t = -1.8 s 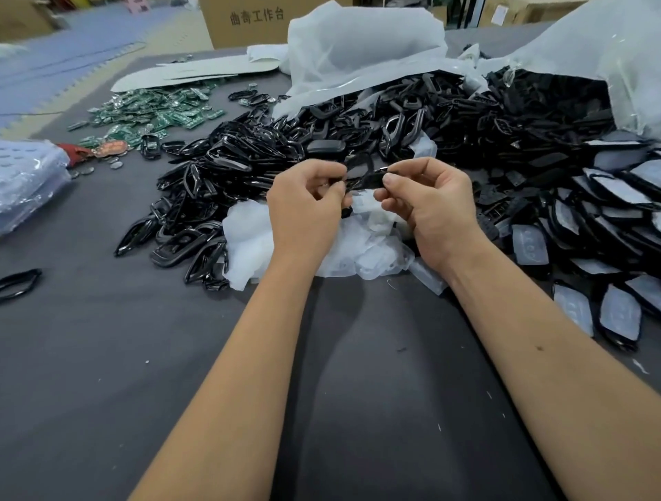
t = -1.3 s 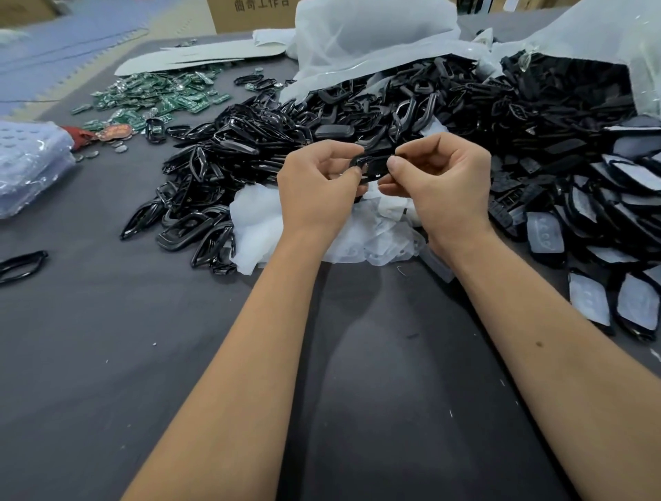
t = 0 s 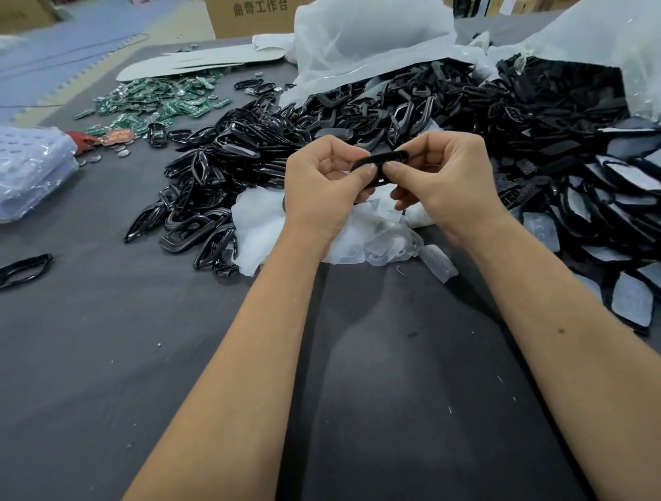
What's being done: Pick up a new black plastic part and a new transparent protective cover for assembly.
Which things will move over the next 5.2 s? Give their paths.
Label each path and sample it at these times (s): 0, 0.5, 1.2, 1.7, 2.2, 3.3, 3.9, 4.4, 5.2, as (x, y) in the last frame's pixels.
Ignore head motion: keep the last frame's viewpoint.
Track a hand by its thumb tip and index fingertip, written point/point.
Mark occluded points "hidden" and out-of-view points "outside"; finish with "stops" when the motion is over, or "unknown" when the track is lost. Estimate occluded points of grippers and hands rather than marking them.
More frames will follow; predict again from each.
black key fob shell: (379, 164) (335, 143) (344, 150) (333, 138) (340, 146) (339, 147) (334, 117) (366, 176) (352, 144)
translucent protective cover: hidden hidden (397, 163) (412, 131) (406, 135) hidden hidden hidden hidden
left hand: (368, 175)/(364, 166) (324, 153)/(317, 147) (335, 163)/(338, 144) (325, 155)/(322, 135) (333, 162)/(334, 140) (330, 163)/(331, 143) (334, 145)/(328, 121) (357, 190)/(362, 173) (346, 163)/(340, 146)
right hand: (385, 170)/(395, 167) (419, 156)/(417, 160) (412, 158)/(408, 160) (430, 135)/(424, 139) (402, 151)/(413, 123) (371, 198)/(363, 165) (362, 194)/(375, 193) (385, 166)/(391, 178) (367, 186)/(374, 193)

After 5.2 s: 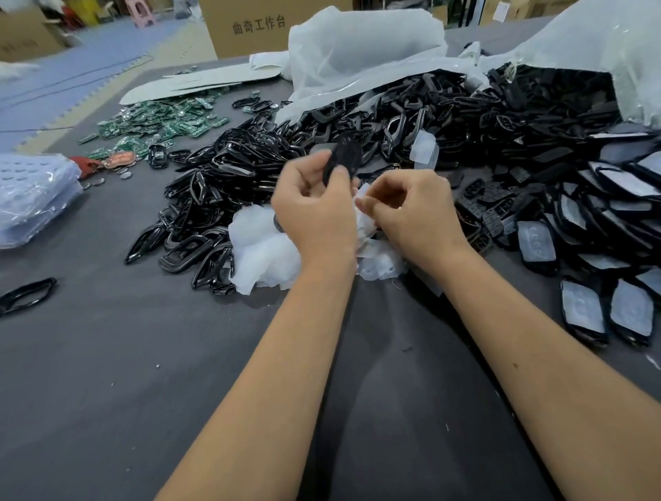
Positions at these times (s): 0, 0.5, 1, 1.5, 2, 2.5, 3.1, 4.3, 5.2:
black key fob shell: (343, 160) (353, 193) (351, 179) (355, 183) (357, 181) (357, 186) (354, 188) (361, 186) (363, 187)
translucent protective cover: (364, 198) (412, 159) (380, 170) (384, 167) (383, 154) (362, 175) (359, 184) (362, 187) (364, 188)
left hand: (338, 179)/(331, 163) (346, 202)/(347, 187) (350, 186)/(347, 172) (352, 191)/(354, 173) (345, 190)/(350, 169) (331, 179)/(357, 170) (333, 177)/(356, 167) (349, 193)/(363, 170) (354, 188)/(361, 172)
right hand: (360, 200)/(367, 207) (428, 156)/(426, 167) (391, 169)/(396, 155) (405, 177)/(385, 155) (392, 156)/(386, 155) (374, 160)/(377, 168) (369, 178)/(376, 178) (377, 173)/(386, 181) (374, 175)/(386, 181)

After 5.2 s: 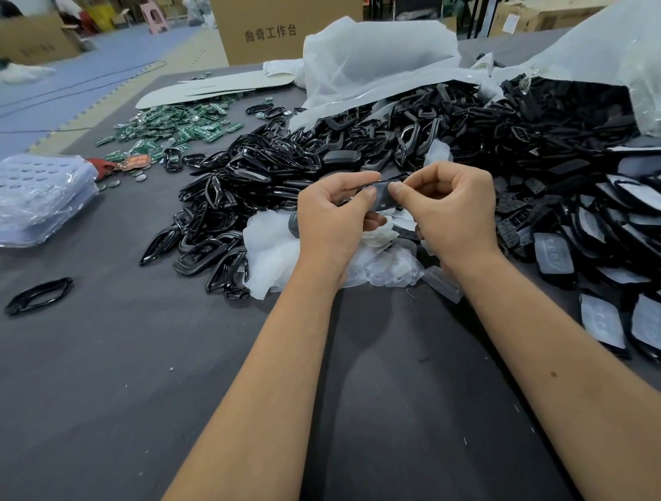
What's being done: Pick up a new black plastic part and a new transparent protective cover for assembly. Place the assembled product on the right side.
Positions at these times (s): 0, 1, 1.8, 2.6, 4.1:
black key fob shell: (379, 195) (384, 193) (383, 196) (375, 168) (492, 185)
left hand: (370, 195)/(378, 180) (371, 194)/(380, 179) (379, 202)/(381, 185) (367, 182)/(373, 179) (470, 191)/(478, 188)
right hand: (390, 183)/(402, 190) (398, 181)/(397, 186) (400, 183)/(400, 193) (392, 175)/(378, 180) (502, 187)/(498, 155)

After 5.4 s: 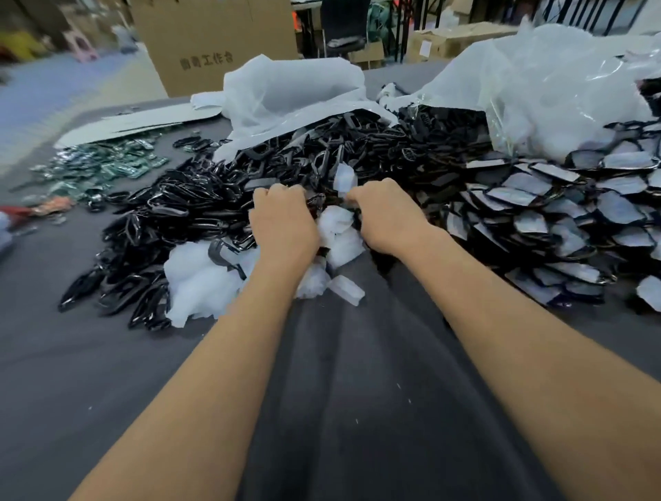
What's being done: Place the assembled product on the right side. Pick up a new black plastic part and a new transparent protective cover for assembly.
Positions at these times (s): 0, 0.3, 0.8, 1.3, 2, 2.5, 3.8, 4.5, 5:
black key fob shell: hidden (307, 205) (263, 221) (259, 212) (277, 218) (293, 217) (291, 217) (251, 188) (275, 208)
small black button insert: hidden hidden (307, 209) (301, 211) (294, 209) (296, 216) (291, 218) (252, 188) (275, 208)
left hand: (289, 213)/(299, 195) (286, 210)/(296, 198) (242, 231)/(261, 205) (246, 202)/(249, 206) (269, 209)/(264, 207) (272, 212)/(280, 210) (284, 220)/(271, 214) (249, 197)/(234, 198) (273, 215)/(260, 214)
right hand: (370, 217)/(354, 206) (362, 214)/(354, 195) (312, 224)/(301, 198) (306, 226)/(290, 202) (301, 206)/(309, 203) (303, 212)/(314, 213) (296, 217)/(311, 213) (275, 260)/(281, 255) (312, 211)/(310, 223)

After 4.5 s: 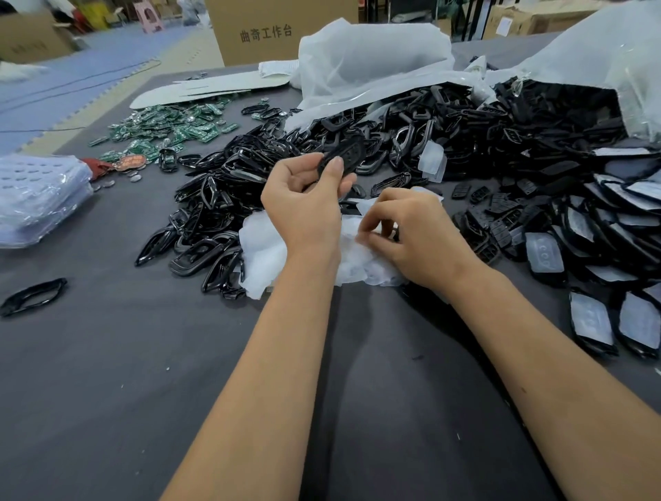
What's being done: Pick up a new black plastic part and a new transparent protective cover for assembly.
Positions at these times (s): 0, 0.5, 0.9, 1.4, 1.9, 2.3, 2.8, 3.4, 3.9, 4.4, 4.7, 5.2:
black key fob shell: (342, 157) (361, 183) (361, 182) (367, 182) (371, 190) (373, 196) (375, 200) (383, 198) (385, 199) stops
small black button insert: (343, 157) (361, 183) (361, 182) (369, 182) (373, 190) hidden hidden hidden hidden hidden hidden hidden
translucent protective cover: hidden (389, 193) (388, 177) (425, 176) (412, 166) (385, 193) (379, 199) (384, 198) (386, 200) stops
left hand: (337, 167)/(323, 166) (357, 190)/(345, 187) (360, 188)/(357, 176) (366, 192)/(362, 179) (367, 198)/(364, 183) (363, 178)/(377, 184) (356, 166)/(384, 187) (373, 206)/(382, 188) (373, 201)/(384, 189) (374, 199)/(382, 186) (372, 196)/(381, 185) (384, 199)/(386, 185)
right hand: (357, 239)/(364, 235) (407, 188)/(403, 202) (404, 176)/(406, 185) (416, 179)/(433, 167) (415, 179)/(414, 169) (395, 192)/(400, 193) (391, 190)/(400, 195) (396, 187)/(404, 192) stops

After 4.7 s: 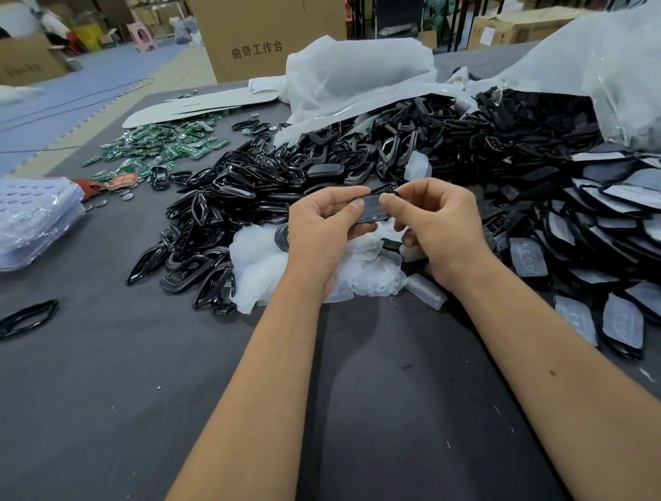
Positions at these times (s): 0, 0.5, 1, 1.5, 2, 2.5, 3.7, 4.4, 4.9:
black key fob shell: (372, 208) (375, 208) (373, 210) (372, 210) (369, 209) (370, 212) (366, 185) (366, 190) (384, 203)
small black button insert: hidden hidden hidden hidden hidden hidden (369, 186) (368, 190) (386, 203)
left hand: (359, 207)/(366, 197) (370, 210)/(371, 197) (369, 212)/(369, 199) (363, 212)/(367, 199) (353, 203)/(365, 196) (359, 210)/(364, 202) (358, 188)/(365, 187) (356, 191)/(365, 195) (376, 202)/(381, 204)
right hand: (381, 196)/(395, 202) (380, 200)/(393, 203) (392, 199)/(386, 208) (389, 195)/(386, 207) (382, 199)/(382, 207) (386, 205)/(374, 197) (387, 202)/(383, 185) (384, 204)/(380, 191) (397, 203)/(382, 192)

